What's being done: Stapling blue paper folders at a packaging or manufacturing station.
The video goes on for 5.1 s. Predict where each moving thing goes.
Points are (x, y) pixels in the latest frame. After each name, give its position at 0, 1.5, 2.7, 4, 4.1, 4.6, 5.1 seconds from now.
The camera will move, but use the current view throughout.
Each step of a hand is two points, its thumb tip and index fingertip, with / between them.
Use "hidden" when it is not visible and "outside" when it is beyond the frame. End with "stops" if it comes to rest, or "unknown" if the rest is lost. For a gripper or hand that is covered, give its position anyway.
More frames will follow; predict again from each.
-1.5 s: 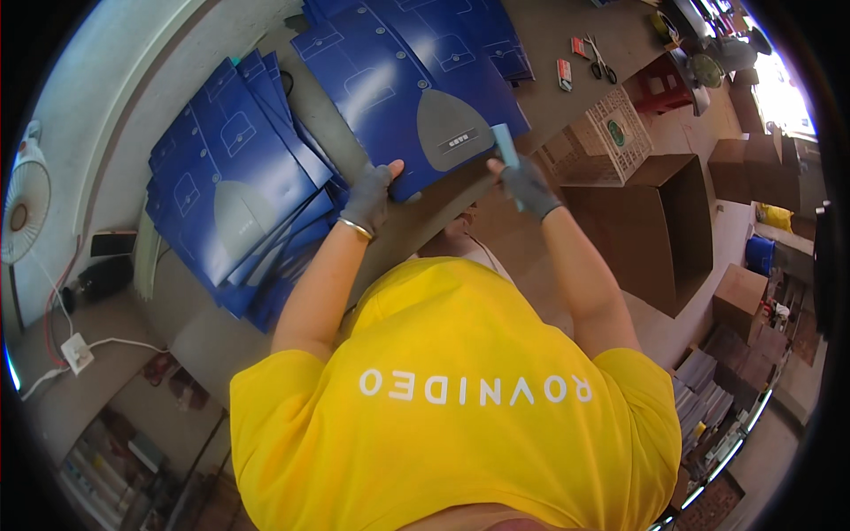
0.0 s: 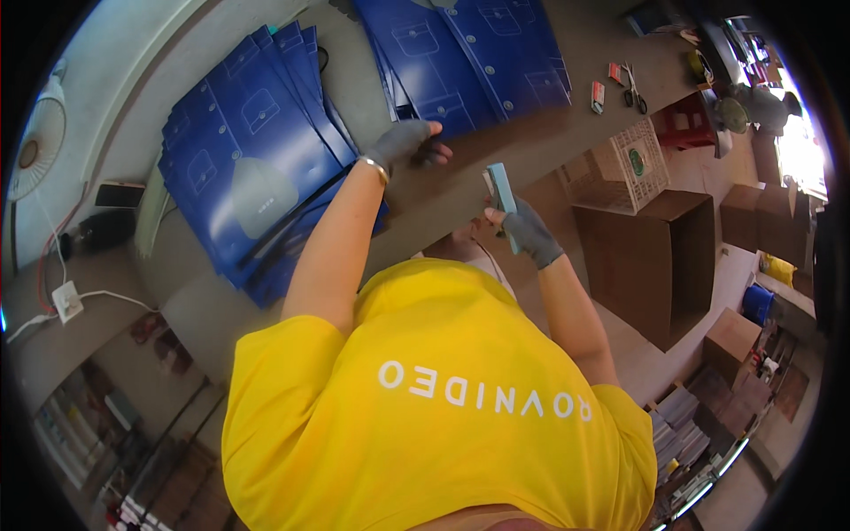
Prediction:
light blue stapler: (503, 195) (530, 161) (502, 219) (515, 176) (494, 186) (502, 188) (486, 203)
blue jacket-print paper folder: (462, 46) (457, 69) (458, 92) (410, 82) (339, 85) (243, 140) (243, 140)
blue jacket-print paper folder: hidden hidden hidden hidden (496, 48) (496, 48) (463, 59)
left hand: (436, 124)/(442, 137) (418, 155)/(426, 155) (447, 182)/(450, 191) (349, 169)/(344, 151) (264, 188)/(259, 167) (357, 93)/(325, 86) (407, 118)/(351, 94)
right hand: (489, 211)/(487, 198) (511, 169)/(518, 181) (492, 227)/(489, 216) (496, 187)/(500, 194) (476, 207)/(480, 204) (481, 201)/(484, 199) (475, 220)/(470, 203)

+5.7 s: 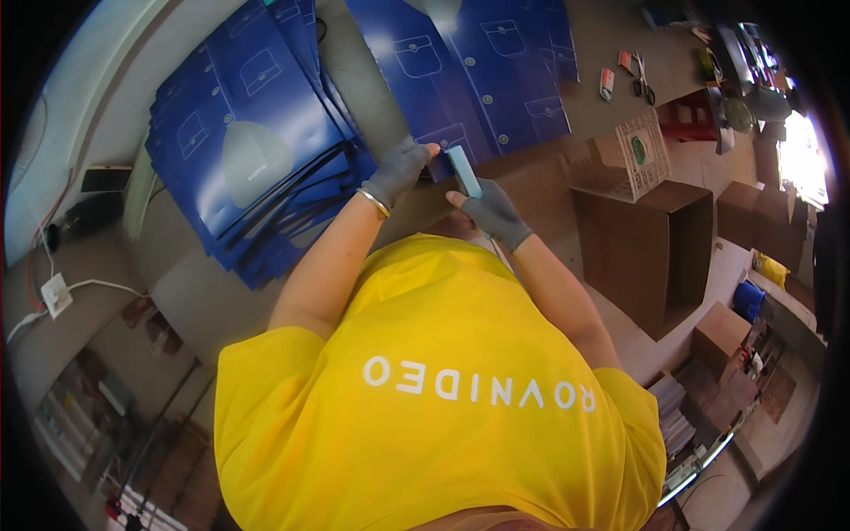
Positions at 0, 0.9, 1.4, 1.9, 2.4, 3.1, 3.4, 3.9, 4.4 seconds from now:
light blue stapler: (465, 175) (535, 149) (550, 201) (518, 183) (487, 172) (547, 157) (502, 174) (502, 174) (488, 184)
blue jacket-print paper folder: (471, 66) (467, 51) (477, 51) (476, 50) (483, 66) (466, 66) (341, 58) (237, 106) (237, 106)
blue jacket-print paper folder: hidden hidden hidden hidden hidden hidden (502, 25) (502, 25) (469, 30)
left hand: (433, 144)/(443, 149) (427, 135)/(439, 138) (375, 52)/(353, 43) (471, 130)/(475, 129) (460, 151)/(467, 144) (425, 143)/(430, 134) (255, 153)/(239, 131) (329, 78)/(317, 76) (410, 94)/(403, 106)
right hand: (452, 195)/(457, 201) (514, 154)/(520, 168) (533, 211)/(531, 206) (503, 195)/(500, 187) (476, 191)/(480, 197) (528, 162)/(537, 178) (488, 195)/(486, 197) (484, 189)/(485, 184) (476, 199)/(474, 185)

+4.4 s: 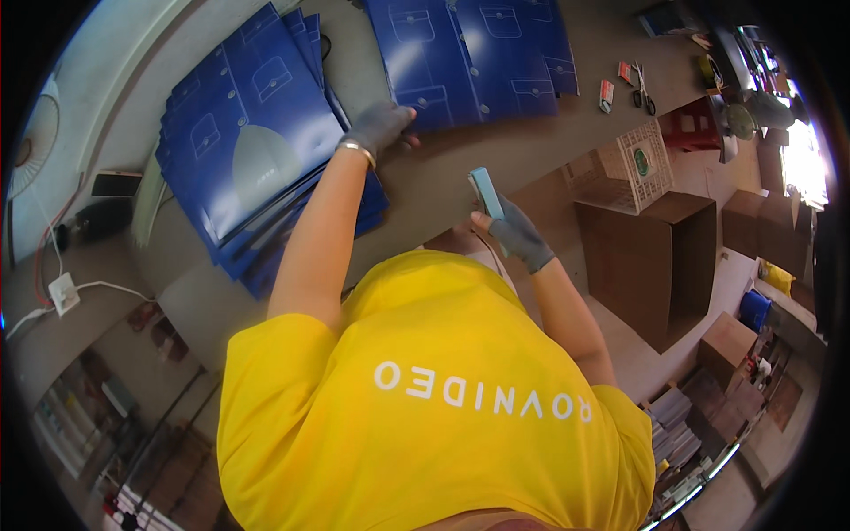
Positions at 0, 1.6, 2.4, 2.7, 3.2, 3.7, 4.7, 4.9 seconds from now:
light blue stapler: (487, 198) (503, 187) (583, 174) (539, 177) (483, 198) (514, 194) (534, 174) (529, 170)
blue jacket-print paper folder: (465, 46) (449, 63) (472, 66) (467, 67) (464, 89) (463, 86) (462, 80) (455, 72)
left hand: (411, 110)/(404, 121) (460, 140)/(461, 141) (513, 157)/(506, 162) (499, 140)/(504, 149) (455, 179)/(458, 190) (424, 159)/(429, 154) (503, 153)/(512, 160) (488, 150)/(498, 158)
right hand: (475, 213)/(474, 199) (491, 194)/(489, 202) (565, 172)/(562, 161) (526, 187)/(518, 174) (472, 217)/(473, 221) (501, 207)/(504, 198) (516, 180)/(516, 189) (510, 176)/(510, 188)

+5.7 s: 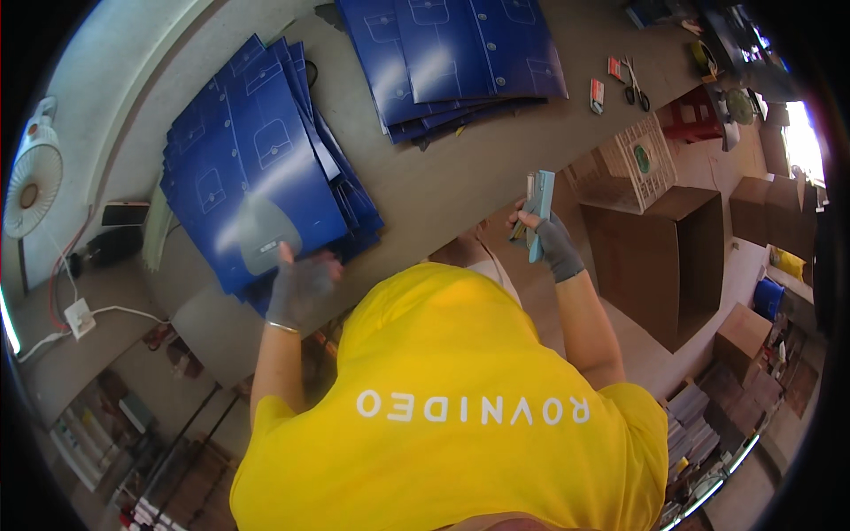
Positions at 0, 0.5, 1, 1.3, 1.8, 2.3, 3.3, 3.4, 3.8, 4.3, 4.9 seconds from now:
light blue stapler: (541, 206) (523, 211) (496, 216) (473, 207) (471, 200) (540, 176) (561, 214) (553, 203) (501, 213) (476, 203) (546, 180)
blue jacket-print paper folder: (481, 42) (473, 24) (458, 72) (461, 95) (469, 90) (457, 86) (456, 75) (462, 90) (467, 88) stops
left hand: (296, 239)/(324, 249) (424, 80)/(351, 57) (413, 150)/(397, 153) (439, 180)/(449, 183) (435, 172)/(439, 166) (403, 163)/(410, 158) (355, 68)/(324, 45) (410, 106)/(383, 112) (438, 178)/(441, 181) (444, 183)/(450, 180) (423, 165)/(422, 151)
right hand: (523, 214)/(518, 204) (504, 224)/(505, 213) (490, 237)/(488, 219) (461, 228)/(455, 222) (456, 222)/(455, 220) (523, 183)/(525, 190) (540, 221)/(536, 217) (532, 206)/(529, 203) (488, 227)/(488, 212) (463, 220)/(470, 224) (528, 188)/(533, 200)

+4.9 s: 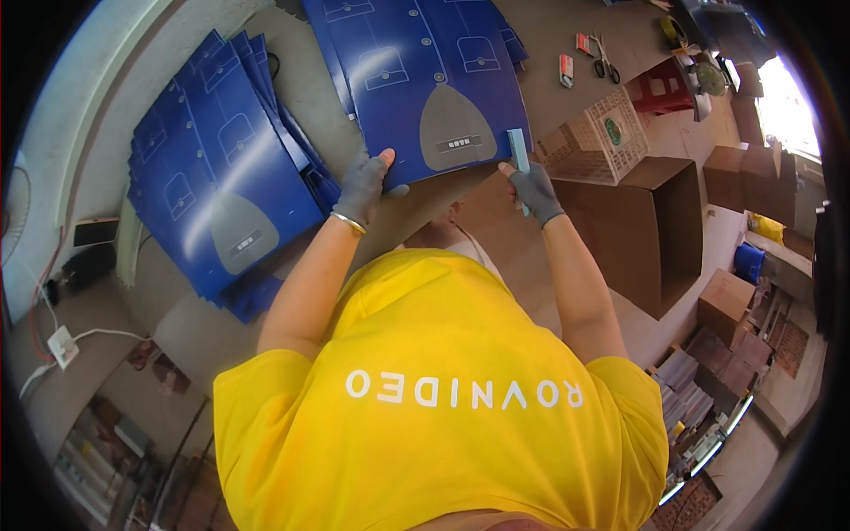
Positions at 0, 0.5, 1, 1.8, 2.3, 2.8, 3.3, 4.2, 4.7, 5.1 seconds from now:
light blue stapler: (519, 157) (475, 179) (457, 185) (434, 176) (428, 171) (505, 139) (463, 172) (497, 197) (459, 192) (443, 184)
blue jacket-print paper folder: (436, 73) (223, 149) (198, 178) stops
blue jacket-print paper folder: hidden (409, 39) (401, 27) (408, 66) (419, 63) (410, 61) (396, 61) (444, 90) (423, 73) (429, 74)
left hand: (394, 149)/(391, 135) (193, 252)/(180, 231) (355, 90)/(345, 101) (395, 153)/(404, 152) (392, 151)/(395, 137) (366, 148)/(373, 134) (423, 134)/(427, 136) (417, 163)/(419, 171) (409, 144)/(411, 144) (412, 150)/(415, 146)
right hand: (501, 166)/(507, 177) (456, 198)/(455, 202) (445, 198)/(440, 195) (422, 197)/(421, 195) (416, 192)/(426, 200) (489, 148)/(492, 153) (453, 177)/(455, 185) (486, 211)/(484, 201) (448, 208)/(447, 208) (432, 203)/(440, 205)

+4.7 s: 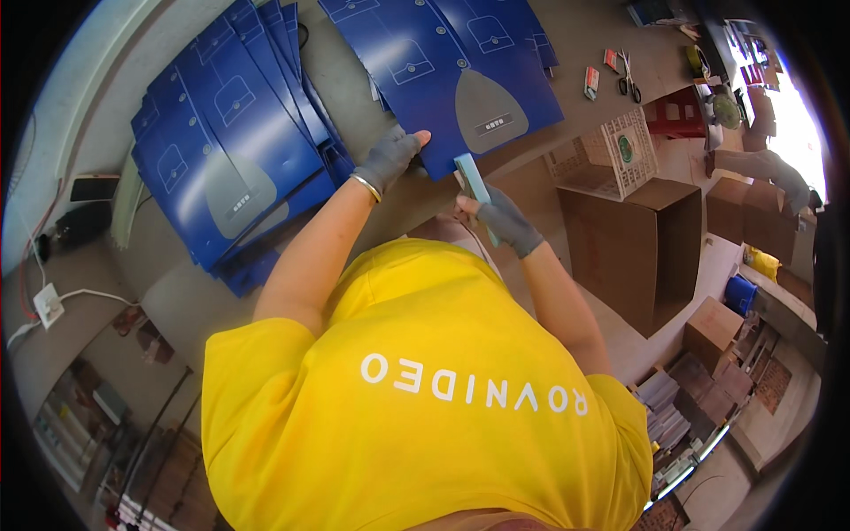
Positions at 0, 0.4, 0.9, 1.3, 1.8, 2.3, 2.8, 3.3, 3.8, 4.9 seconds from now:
light blue stapler: (473, 186) (458, 176) (532, 147) (489, 164) (493, 168) (465, 172) (451, 164) (531, 141) (490, 191) (464, 176)
blue jacket-print paper folder: (454, 64) (460, 65) (447, 64) (316, 68) (225, 121) stops
blue jacket-print paper folder: hidden hidden hidden (470, 15) (470, 15) (448, 34) (454, 54) (452, 49) (438, 41) (463, 67)
left hand: (430, 131)/(430, 132) (431, 139)/(435, 135) (403, 131)/(407, 126) (232, 152)/(229, 123) (349, 80)/(349, 89) (414, 114)/(422, 124) (428, 149)/(440, 145) (396, 126)/(404, 119) (428, 111)/(430, 115) (430, 155)/(438, 153)
right hand: (461, 201)/(459, 200) (444, 194)/(451, 197) (514, 155)/(521, 167) (473, 183)/(475, 182) (476, 180)/(473, 175) (455, 187)/(447, 186) (438, 185)/(444, 193) (514, 147)/(516, 155) (477, 209)/(478, 209) (451, 193)/(448, 190)

